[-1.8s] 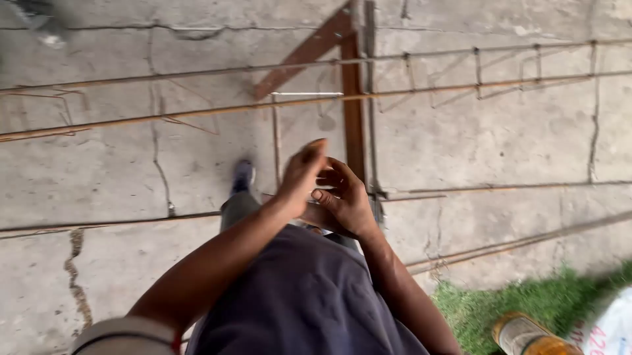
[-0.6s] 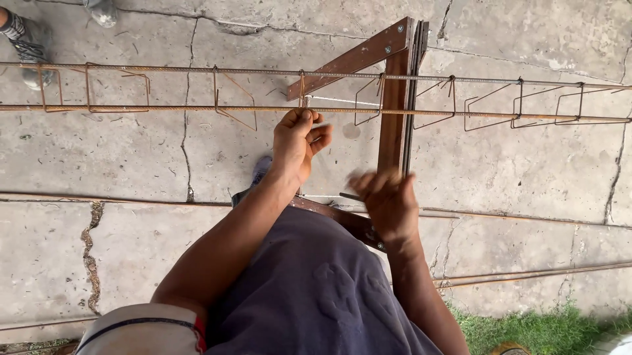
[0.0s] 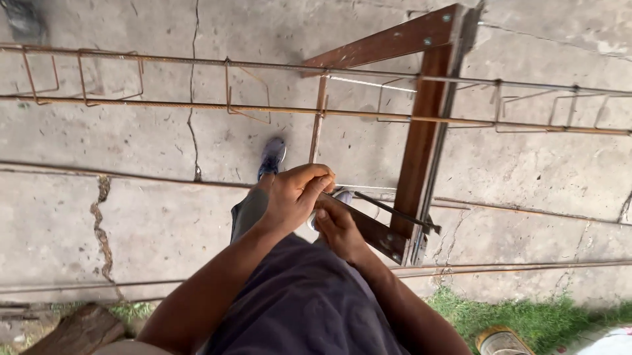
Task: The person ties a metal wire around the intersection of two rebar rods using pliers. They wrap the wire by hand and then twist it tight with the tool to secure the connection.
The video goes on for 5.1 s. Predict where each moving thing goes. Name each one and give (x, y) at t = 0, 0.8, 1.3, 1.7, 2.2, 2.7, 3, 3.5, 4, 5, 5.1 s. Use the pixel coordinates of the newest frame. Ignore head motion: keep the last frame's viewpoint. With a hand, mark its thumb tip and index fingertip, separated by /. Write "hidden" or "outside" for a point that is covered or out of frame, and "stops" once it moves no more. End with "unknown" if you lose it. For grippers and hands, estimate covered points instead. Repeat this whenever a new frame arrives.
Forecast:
thin tie wire: (326, 194) (333, 154) (336, 141) (334, 121) (334, 121) (332, 129) (330, 134) (313, 152) (314, 154) (319, 148) (320, 150)
left hand: (332, 175)/(335, 182) (322, 121)/(321, 105) (325, 117)/(334, 93) (328, 118)/(334, 90) (324, 117)/(333, 103) (324, 116)/(335, 108) (326, 118)/(332, 112) (328, 128)/(329, 109) (316, 133)/(321, 108) (316, 130)/(319, 116) (316, 130)/(319, 117)
right hand: (318, 213)/(306, 219) (337, 161)/(335, 150) (334, 146)/(334, 135) (330, 123)/(326, 115) (328, 129)/(325, 137) (327, 126)/(323, 142) (328, 127)/(324, 142) (325, 127)/(318, 133) (326, 130)/(322, 143) (323, 138)/(317, 136) (321, 138)/(316, 136)

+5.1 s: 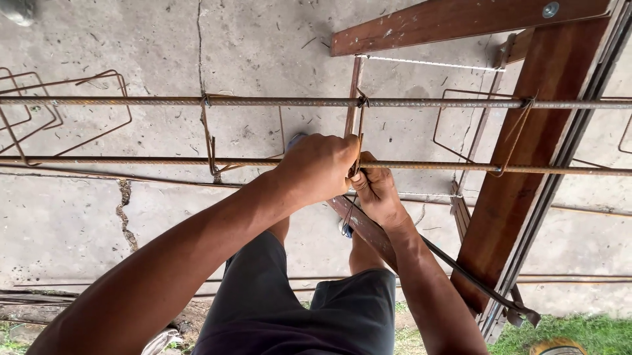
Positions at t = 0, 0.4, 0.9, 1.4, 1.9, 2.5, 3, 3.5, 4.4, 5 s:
long steel pincer pliers: (476, 280) (476, 280) (476, 280) (476, 280) (476, 280) (476, 280) (476, 280) (476, 280) (476, 280) (500, 307)
thin tie wire: (353, 195) (355, 175) (339, 200) (335, 204) (335, 202) (343, 204) (353, 189) (350, 191) (335, 196) (333, 189)
left hand: (346, 174)/(350, 155) (342, 164)/(348, 157) (328, 168)/(353, 132) (341, 165)/(348, 140) (350, 171)/(354, 168) (368, 178)/(356, 165) (368, 179)/(347, 172) (365, 186)/(352, 183) (368, 183)/(346, 182) (363, 178)/(363, 175)
right hand: (354, 171)/(347, 165) (354, 169)/(349, 172) (352, 176)/(353, 170) (351, 175)/(354, 173) (355, 172)/(349, 179) (360, 184)/(358, 179) (369, 207)/(363, 196) (371, 215)/(352, 199) (370, 222)/(381, 223) (543, 330)/(556, 324)

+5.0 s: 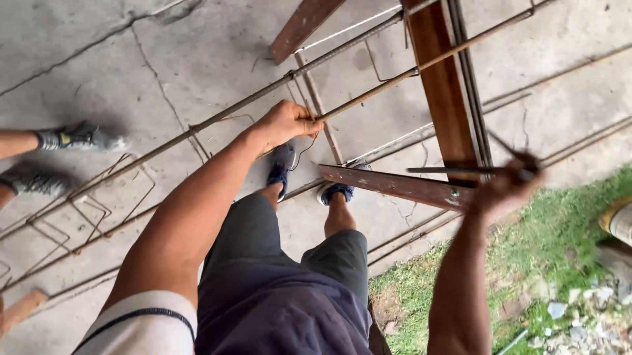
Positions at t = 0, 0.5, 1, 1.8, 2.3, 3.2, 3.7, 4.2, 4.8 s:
long steel pincer pliers: (484, 170) (558, 210) (343, 212) (336, 194) (337, 183) (340, 173) (345, 195) (342, 180) (340, 193)
thin tie wire: (307, 148) (307, 150) (308, 149) (308, 149) (307, 147) (318, 127) (317, 130) (315, 124) (319, 118)
left hand: (323, 127)/(324, 126) (326, 112)/(322, 128) (327, 114)/(319, 130) (326, 115)/(323, 127) (326, 113)/(323, 126) (350, 148)/(338, 149) (339, 144)/(339, 160) (342, 142)/(343, 155) (334, 147)/(334, 159)
right hand: (526, 169)/(531, 158) (610, 193)/(586, 193) (338, 222)/(341, 237) (332, 198)/(328, 196) (332, 191)/(335, 195) (331, 192)/(344, 200) (365, 235)/(346, 227) (348, 219)/(356, 221) (357, 227)/(355, 244)

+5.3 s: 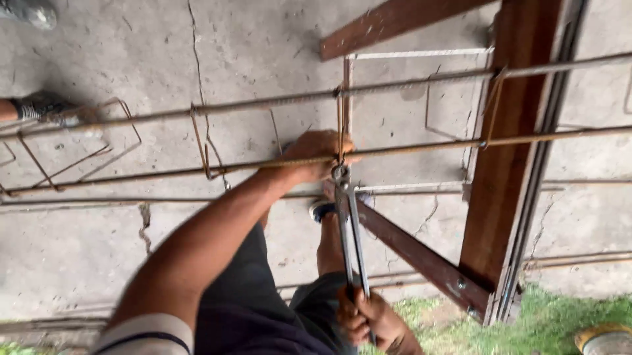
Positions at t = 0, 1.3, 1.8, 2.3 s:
long steel pincer pliers: (351, 237) (339, 234) (349, 250) (353, 225)
left hand: (353, 159)/(343, 164) (343, 150)/(335, 160) (352, 159)/(333, 159) (347, 152)/(340, 162)
right hand: (361, 292)/(355, 313) (332, 266)/(333, 279) (340, 329)/(328, 296) (343, 285)/(366, 274)

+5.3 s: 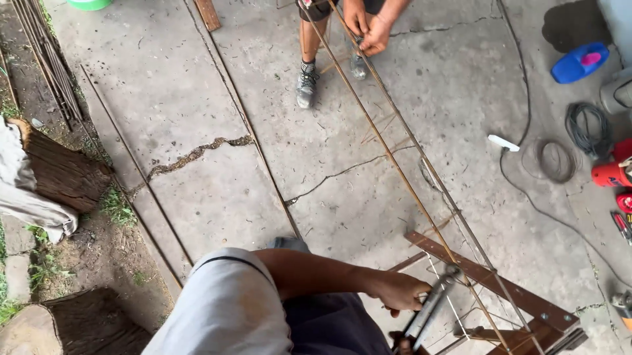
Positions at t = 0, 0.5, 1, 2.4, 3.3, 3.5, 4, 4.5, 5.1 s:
long steel pincer pliers: (427, 308) outside outside outside stops
thin tie wire: hidden hidden hidden hidden hidden hidden hidden (436, 266) (417, 311)
left hand: (418, 306)/(431, 292) (310, 229)/(310, 223) (249, 253)/(245, 258) (380, 115)/(374, 105) (368, 105)/(377, 101) (370, 103)/(377, 96) (358, 218)/(344, 230) (424, 246)/(420, 239) (398, 315)/(408, 300)

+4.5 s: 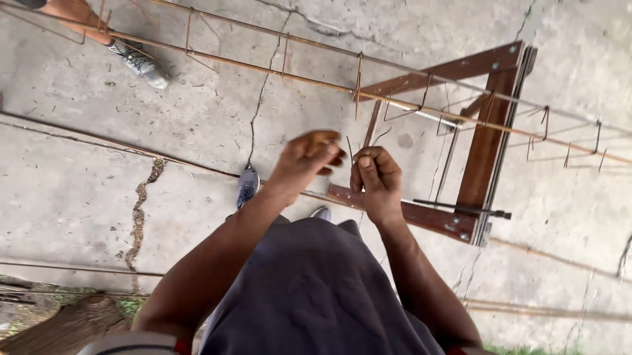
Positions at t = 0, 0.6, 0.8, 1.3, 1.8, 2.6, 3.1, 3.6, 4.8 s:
thin tie wire: (363, 148) (380, 197) (334, 147) (248, 145) (264, 140) (307, 122) (302, 89) (287, 73) (279, 89)
rectangular wire stirrup: (285, 55) (285, 55) (285, 55) (285, 55) (285, 55) (281, 56) (284, 52) (278, 52) (270, 43)
left hand: (338, 145)/(336, 134) (375, 203)/(376, 181) (329, 154)/(334, 131) (253, 118)/(258, 119) (262, 77)/(264, 81) (281, 83)/(286, 65) (276, 78)/(284, 65) (274, 80)/(284, 62) (273, 79)/(275, 66)
right hand: (364, 155)/(356, 161) (399, 153)/(394, 160) (339, 155)/(332, 154) (257, 162)/(250, 160) (270, 147)/(263, 139) (291, 141)/(298, 134) (289, 107)/(294, 102) (282, 92)/(285, 91) (286, 104)/(285, 112)

